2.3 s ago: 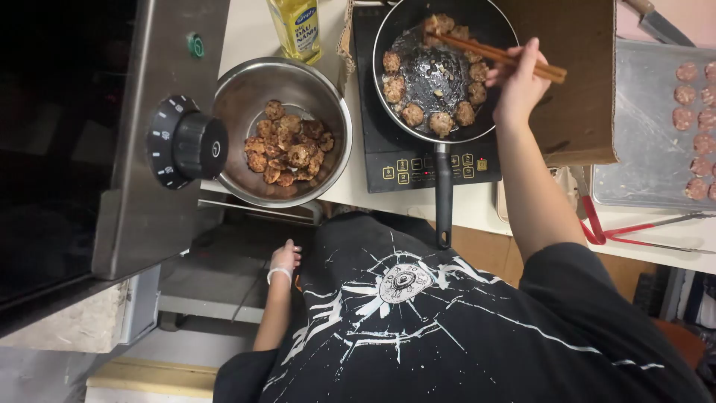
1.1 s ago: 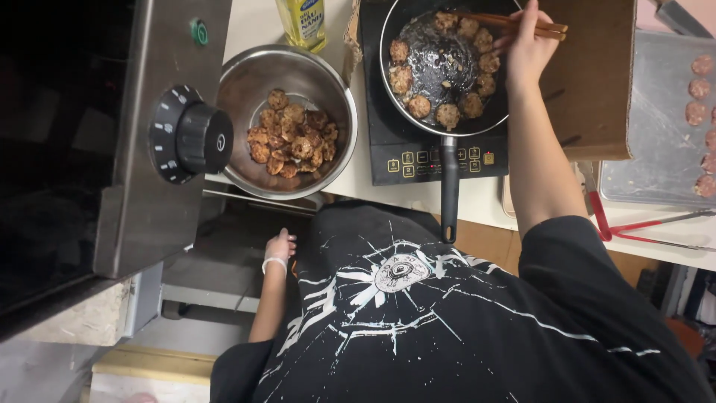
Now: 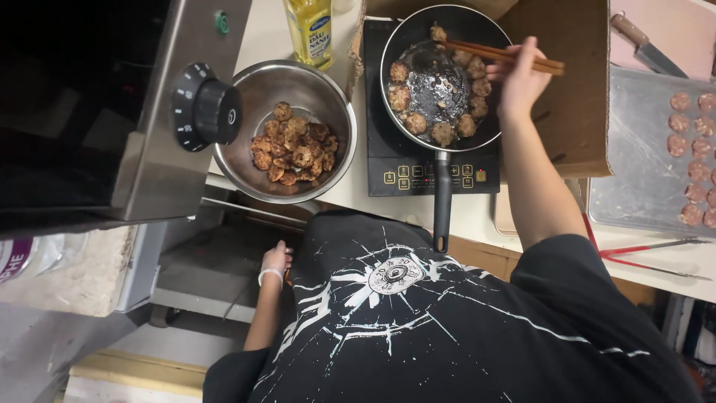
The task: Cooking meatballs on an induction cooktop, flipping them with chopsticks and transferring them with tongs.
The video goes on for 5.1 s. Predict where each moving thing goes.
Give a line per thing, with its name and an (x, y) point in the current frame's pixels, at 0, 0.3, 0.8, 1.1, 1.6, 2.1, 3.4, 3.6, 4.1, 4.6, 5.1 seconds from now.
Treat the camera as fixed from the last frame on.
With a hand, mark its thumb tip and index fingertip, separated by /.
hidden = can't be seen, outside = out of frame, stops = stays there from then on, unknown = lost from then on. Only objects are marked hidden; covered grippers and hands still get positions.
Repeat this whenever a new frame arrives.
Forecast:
pair of wooden chopsticks: (500, 55) (492, 79) (464, 101) (449, 89) (473, 89) (446, 80) (525, 76) (510, 75) (476, 93) (531, 69) (426, 122)
browned meatball: (439, 34) (409, 52) hidden hidden hidden hidden hidden hidden hidden hidden hidden
browned meatball: (463, 56) (463, 56) (463, 56) (463, 56) (463, 56) (463, 56) (472, 46) (459, 50) (457, 47) (473, 34) (345, 115)
left hand: (282, 241)/(292, 251) (282, 244)/(292, 254) (277, 250)/(286, 260) (277, 250)/(288, 260) (281, 248)/(288, 259) (281, 248)/(291, 258) (292, 245)/(300, 257) (292, 238)/(301, 250) (296, 232)/(305, 245) (298, 237)/(307, 248) (290, 236)/(298, 247)
right hand: (534, 39)/(513, 50) (534, 66)/(511, 77) (491, 89)/(471, 98) (452, 82)/(449, 83) (501, 76)/(483, 87) (467, 66)/(452, 80) (555, 68)/(530, 74) (544, 70)/(518, 76) (473, 99)/(476, 94) (570, 61)/(543, 68) (464, 105)/(446, 118)

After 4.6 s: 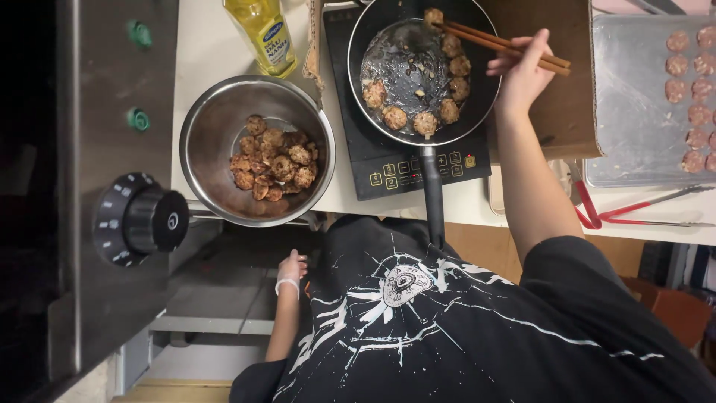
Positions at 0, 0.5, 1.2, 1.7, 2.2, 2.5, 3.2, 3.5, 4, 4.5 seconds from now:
pair of wooden chopsticks: (503, 46) (398, 127) (505, 67) (492, 63) (475, 60) (460, 60) (501, 58) (491, 50) (480, 81) (472, 57)
browned meatball: (433, 18) (308, 140) hidden hidden hidden hidden hidden hidden hidden hidden
browned meatball: (451, 46) (451, 46) (451, 46) (443, 32) (432, 24) (432, 27) (439, 43) (443, 37) (449, 44) (460, 49)
left hand: (294, 248)/(306, 257) (286, 249)/(296, 258) (294, 259)/(306, 268) (295, 250)/(305, 259) (290, 253)/(302, 262) (284, 255)/(296, 264) (287, 249)/(299, 258) (286, 248)/(298, 258) (280, 246)/(291, 256) (280, 246)/(292, 256)
right hand: (546, 33)/(517, 42) (436, 103)/(418, 120) (525, 56)/(513, 65) (513, 55)/(495, 62) (467, 61)/(475, 57) (455, 62)/(460, 59) (504, 42)/(499, 48) (505, 37)/(498, 42) (481, 74)/(480, 74) (477, 56)/(473, 59)

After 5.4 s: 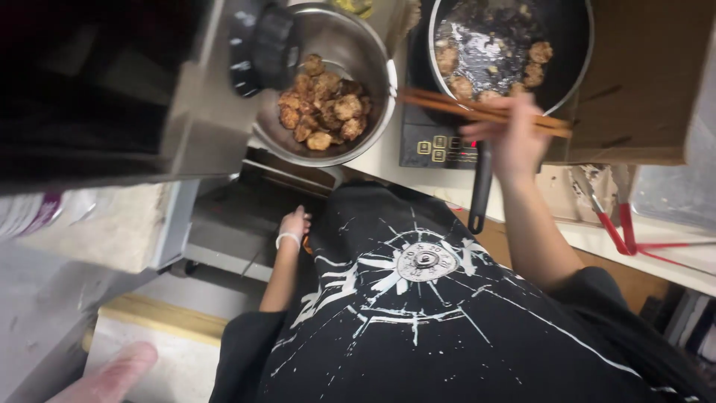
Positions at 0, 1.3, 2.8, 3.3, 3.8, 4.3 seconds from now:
pair of wooden chopsticks: (486, 112) (607, 63) (565, 67) (589, 57) (587, 50) (567, 49)
browned meatball: (540, 52) (573, 37) (516, 26) (544, 11) (516, 19) (509, 19)
left hand: (301, 206)/(309, 218) (308, 207)/(316, 220) (307, 197)/(313, 211) (320, 201)/(325, 214) (333, 208)/(338, 221) (331, 214)/(337, 227)
right hand: (529, 98)/(494, 105) (621, 55)/(610, 60) (595, 60)/(577, 62) (595, 58)/(589, 62) (601, 44)/(592, 44) (568, 51)/(564, 54)

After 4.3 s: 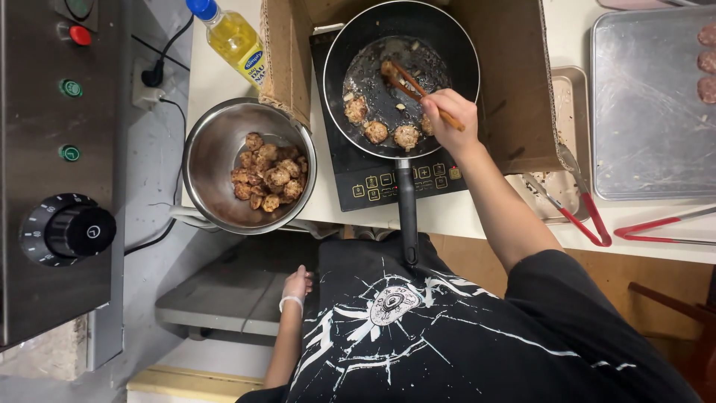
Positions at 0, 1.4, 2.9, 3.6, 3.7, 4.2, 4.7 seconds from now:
pair of wooden chopsticks: (425, 96) (439, 91) (486, 128) (474, 134) (480, 129) (481, 118) (485, 144)
browned meatball: hidden hidden (425, 109) (441, 104) (442, 101) (437, 83) (437, 83)
left hand: (302, 265)/(311, 275) (300, 261)/(308, 271) (296, 262)/(305, 273) (293, 247)/(302, 259) stops
right hand: (426, 98)/(425, 101) (450, 87)/(443, 94) (533, 123)/(500, 133) (479, 130)/(475, 134) (489, 123)/(480, 129) (497, 109)/(483, 116) (496, 131)/(490, 136)

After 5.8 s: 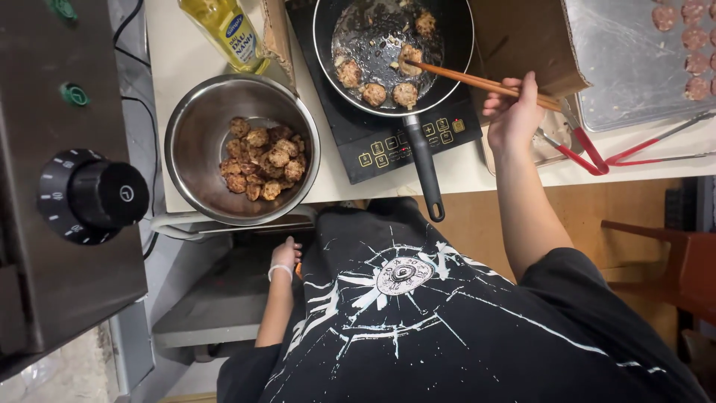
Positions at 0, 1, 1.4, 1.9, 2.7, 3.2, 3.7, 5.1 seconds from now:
pair of wooden chopsticks: (482, 83) (403, 104) (390, 93) (411, 89) (409, 43) (407, 45) (385, 56) (404, 31)
browned meatball: (411, 59) (437, 67) stops
browned meatball: (348, 73) (348, 73) (347, 61) (350, 67) (343, 33) (343, 39) (349, 38) (358, 38)
left hand: (290, 236)/(301, 246) (290, 236)/(300, 246) (288, 241)/(299, 249) (288, 238)/(299, 247) (288, 238)/(300, 247) (290, 237)/(301, 246) (290, 239)/(301, 248) (319, 238)/(330, 246)
right hand: (536, 73)/(508, 83) (404, 109)/(404, 107) (387, 106)/(389, 100) (412, 89)/(412, 92) (426, 31)/(415, 39) (415, 30)/(407, 39) (388, 55)/(387, 56) (410, 26)/(411, 25)

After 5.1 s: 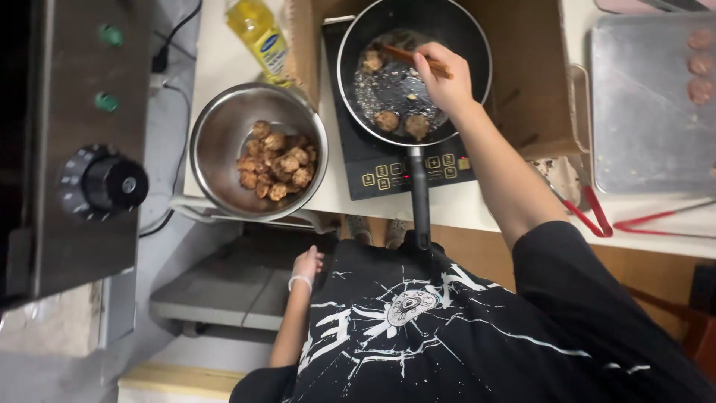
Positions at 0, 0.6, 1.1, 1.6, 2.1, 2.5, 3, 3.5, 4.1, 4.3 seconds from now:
pair of wooden chopsticks: (413, 59) (480, 45) (476, 82) (469, 145) (420, 192) (364, 187) (356, 179) (352, 160) (324, 176) (325, 176)
red-handled metal tongs: (581, 203) (581, 203) (581, 203) (581, 203) (581, 203) (550, 173) (563, 187) (513, 122) (448, 80) (416, 107)
browned meatball: hidden (448, 58) (440, 73) (450, 78) stops
browned meatball: (373, 60) (371, 95) stops
left hand: (314, 244)/(323, 255) (312, 257)/(321, 267) (313, 245)/(320, 256) (332, 250)/(332, 264) (406, 189)/(430, 184) (373, 196)/(388, 199) (365, 188)/(379, 193) (361, 183)/(373, 193) (333, 197)/(345, 207) (334, 196)/(346, 206)
right hand: (418, 55)/(420, 55) (486, 28)/(486, 36) (487, 71)/(478, 77) (499, 144)/(480, 149) (426, 209)/(427, 200) (563, 197)/(605, 174) (569, 208)/(593, 191) (534, 157)/(541, 123) (460, 96)/(473, 83) (434, 118)/(442, 101)

